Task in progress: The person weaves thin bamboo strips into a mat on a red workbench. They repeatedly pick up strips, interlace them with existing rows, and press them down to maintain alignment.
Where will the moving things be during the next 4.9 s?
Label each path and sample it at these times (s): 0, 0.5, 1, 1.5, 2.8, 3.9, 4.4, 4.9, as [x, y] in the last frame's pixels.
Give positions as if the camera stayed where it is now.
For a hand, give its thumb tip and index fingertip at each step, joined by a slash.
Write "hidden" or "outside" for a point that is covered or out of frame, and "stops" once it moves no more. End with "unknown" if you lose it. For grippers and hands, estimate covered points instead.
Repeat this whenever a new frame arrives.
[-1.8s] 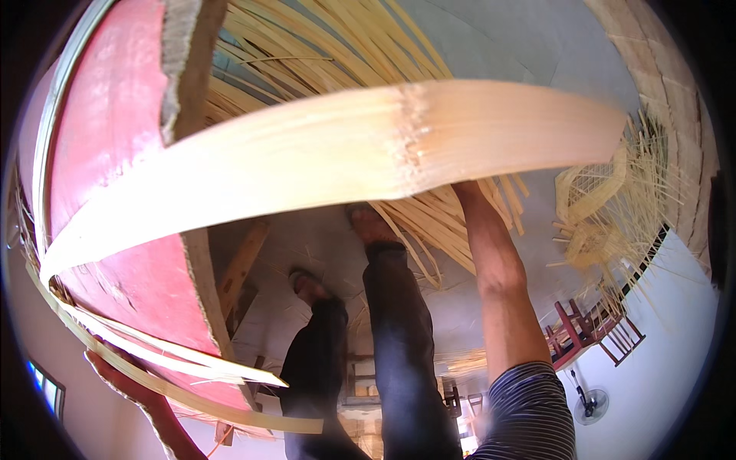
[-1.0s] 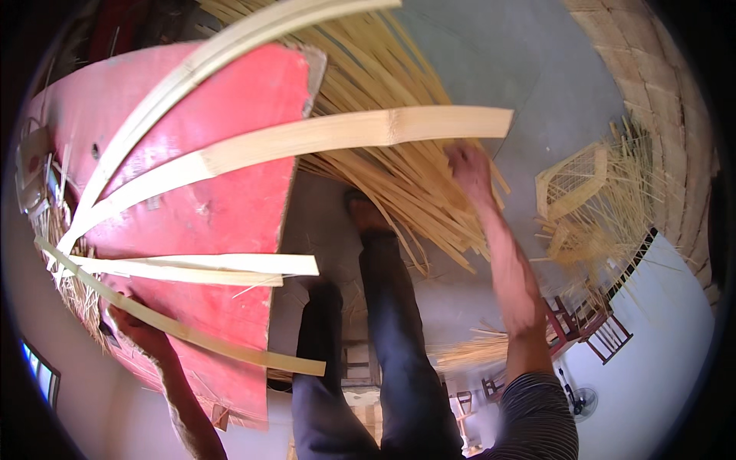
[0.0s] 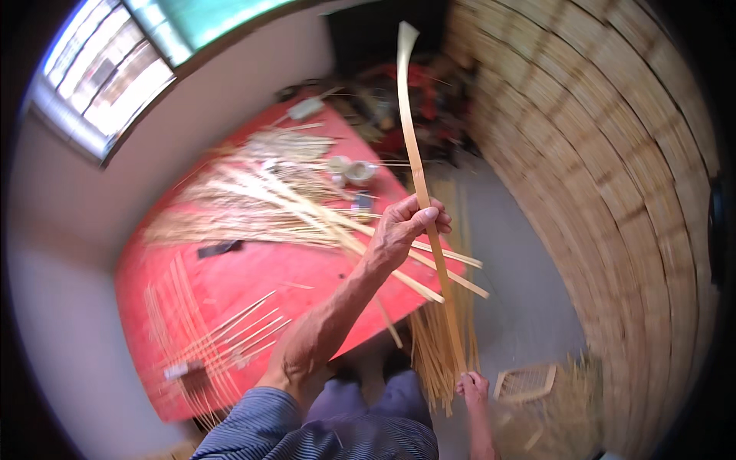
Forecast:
wide flat bamboo strip: [432, 230] [208, 292] [241, 335] [250, 358] [256, 386] [277, 384] [269, 390] [258, 395]
left hand: [432, 207]/[441, 208] [157, 296]/[162, 295] [163, 392]/[162, 392] [189, 402]/[188, 402] [241, 411]/[246, 410] [254, 409]/[259, 409] [244, 411]/[244, 411] [233, 413]/[236, 414]
right hand: [464, 378]/[463, 382] [445, 307]/[452, 307] [368, 243]/[372, 243] [429, 190]/[433, 188] [249, 386]/[261, 388] [276, 388]/[282, 387] [265, 394]/[271, 394] [251, 398]/[257, 399]

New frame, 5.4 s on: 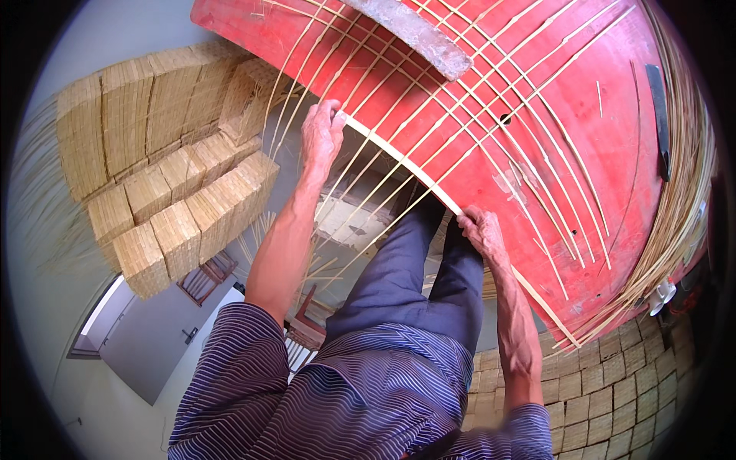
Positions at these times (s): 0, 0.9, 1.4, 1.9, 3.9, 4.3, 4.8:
wide flat bamboo strip: [444, 198] [428, 181] [427, 178] [425, 177] [430, 141] [435, 141] [436, 123]
left hand: [341, 113]/[332, 104] [317, 96]/[317, 93] [320, 92]/[303, 81] [315, 91]/[309, 91] [310, 50]/[310, 51] [318, 50]/[320, 54] [321, 44]/[322, 43]
right hand: [461, 218]/[462, 218] [454, 213]/[457, 213] [471, 226]/[470, 232] [472, 223]/[468, 228] [466, 190]/[477, 184] [438, 138]/[448, 131] [448, 133]/[454, 123]

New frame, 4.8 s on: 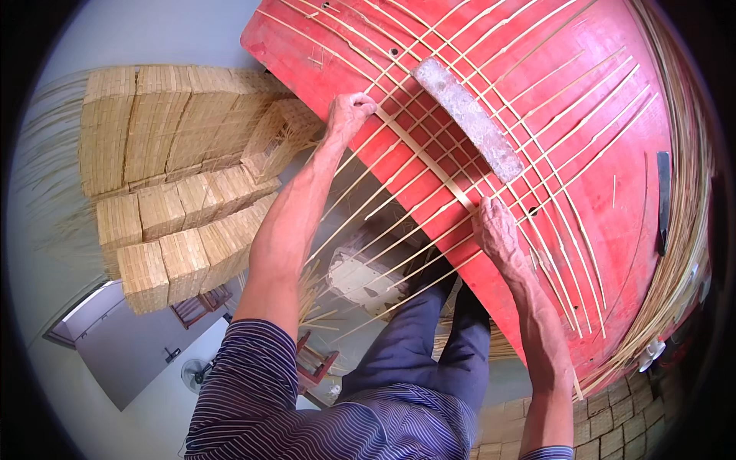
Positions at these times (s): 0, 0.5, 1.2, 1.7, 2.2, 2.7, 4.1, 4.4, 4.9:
wide flat bamboo strip: [469, 207] [479, 213] [479, 209] [483, 202] [483, 202] [497, 222] [500, 233] stops
left hand: [372, 108]/[372, 106] [401, 132]/[410, 117] [408, 139]/[409, 134] [403, 133]/[409, 129] [398, 129]/[402, 126] [413, 126]/[410, 121] [495, 224]/[489, 221] stops
right hand: [477, 216]/[485, 207] [480, 218]/[490, 207] [480, 212]/[487, 201] [485, 207]/[489, 195] [491, 204]/[489, 190] [509, 242]/[514, 237] [515, 286]/[524, 285] [511, 281]/[518, 283] [509, 263]/[508, 271]

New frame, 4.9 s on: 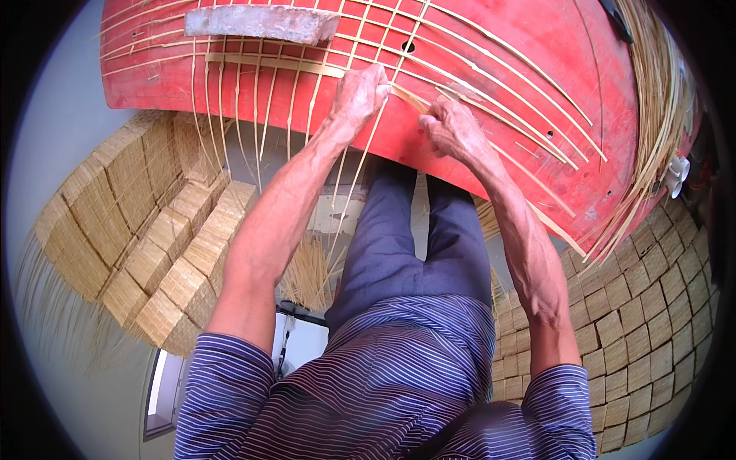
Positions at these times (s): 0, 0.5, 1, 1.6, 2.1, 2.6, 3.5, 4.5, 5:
wide flat bamboo strip: [397, 91] [395, 93] [394, 92] [396, 95] [433, 106] [442, 110] [448, 112] [489, 144] [490, 140]
left hand: [388, 86]/[379, 86] [390, 87]/[381, 85] [396, 87]/[382, 87] [384, 85]/[375, 87] [444, 118]/[435, 113] [465, 122]/[453, 117] [462, 117]/[450, 117] [455, 117]/[443, 121] [450, 116]/[439, 120]
right hand: [426, 117]/[434, 125] [404, 109]/[400, 114] [396, 101]/[395, 116] [479, 168]/[471, 171] [501, 146]/[509, 155] [500, 141]/[504, 144] [471, 129]/[476, 150] [567, 221]/[564, 223] [574, 202]/[571, 203]

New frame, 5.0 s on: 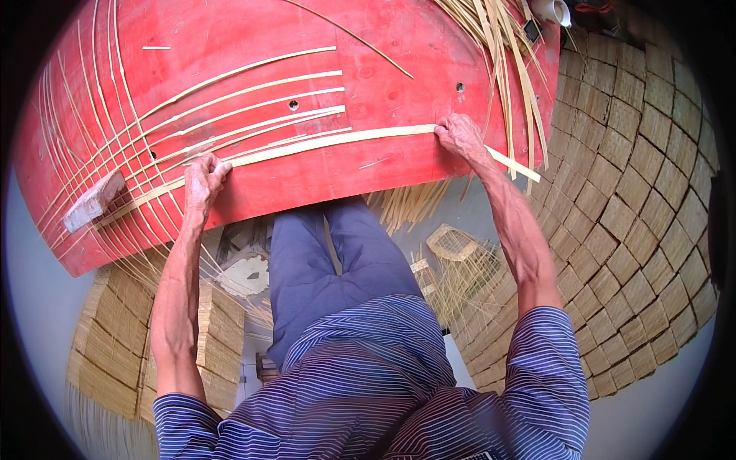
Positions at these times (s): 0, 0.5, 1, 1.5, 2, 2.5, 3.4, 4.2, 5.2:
wide flat bamboo strip: [270, 153] [278, 153] [286, 155] [286, 155] [285, 153] [297, 151] [292, 137] [275, 140] [275, 140]
wide bamboo strip with split end: hidden hidden hidden hidden hidden hidden [506, 31] outside outside
left hand: [227, 163]/[221, 174] [225, 164]/[219, 174] [218, 166]/[211, 177] [219, 166]/[212, 177] [219, 165]/[212, 176] [221, 164]/[214, 174] [214, 180]/[212, 188] [267, 185]/[264, 188] unknown
right hand: [438, 128]/[440, 131] [438, 131]/[443, 133] [495, 134]/[500, 140] [492, 134]/[498, 139] [490, 133]/[494, 137] [497, 135]/[501, 139] [529, 86]/[532, 92] [496, 59]/[495, 60] [544, 105]/[541, 65]

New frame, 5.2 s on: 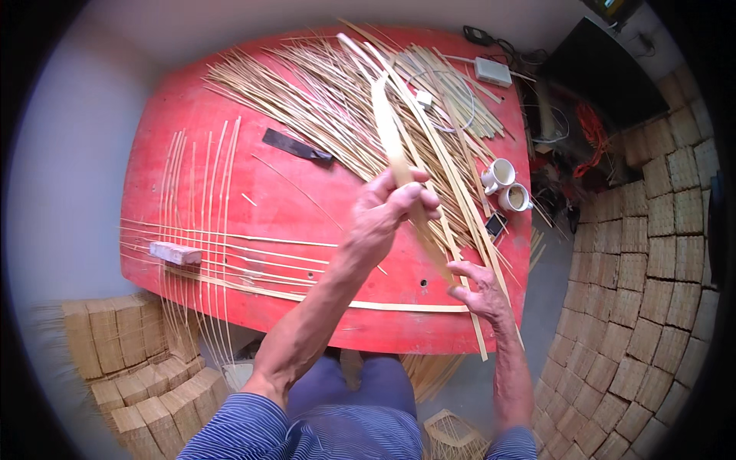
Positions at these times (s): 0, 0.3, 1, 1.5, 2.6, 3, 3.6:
wide bamboo strip with split end: [408, 193] [345, 172] [297, 311] [296, 341] [272, 333] [261, 333] [243, 330]
left hand: [411, 184]/[423, 174] [340, 196]/[379, 188] [214, 324]/[213, 325] [227, 341]/[228, 345] [229, 342]/[226, 337] [212, 323]/[217, 321] [208, 326]/[212, 328]
right hand: [450, 289]/[452, 258] [505, 165]/[373, 108] [486, 282]/[484, 275] [392, 310]/[400, 310] [255, 328]/[260, 333] [242, 330]/[246, 335] [238, 331]/[244, 336]

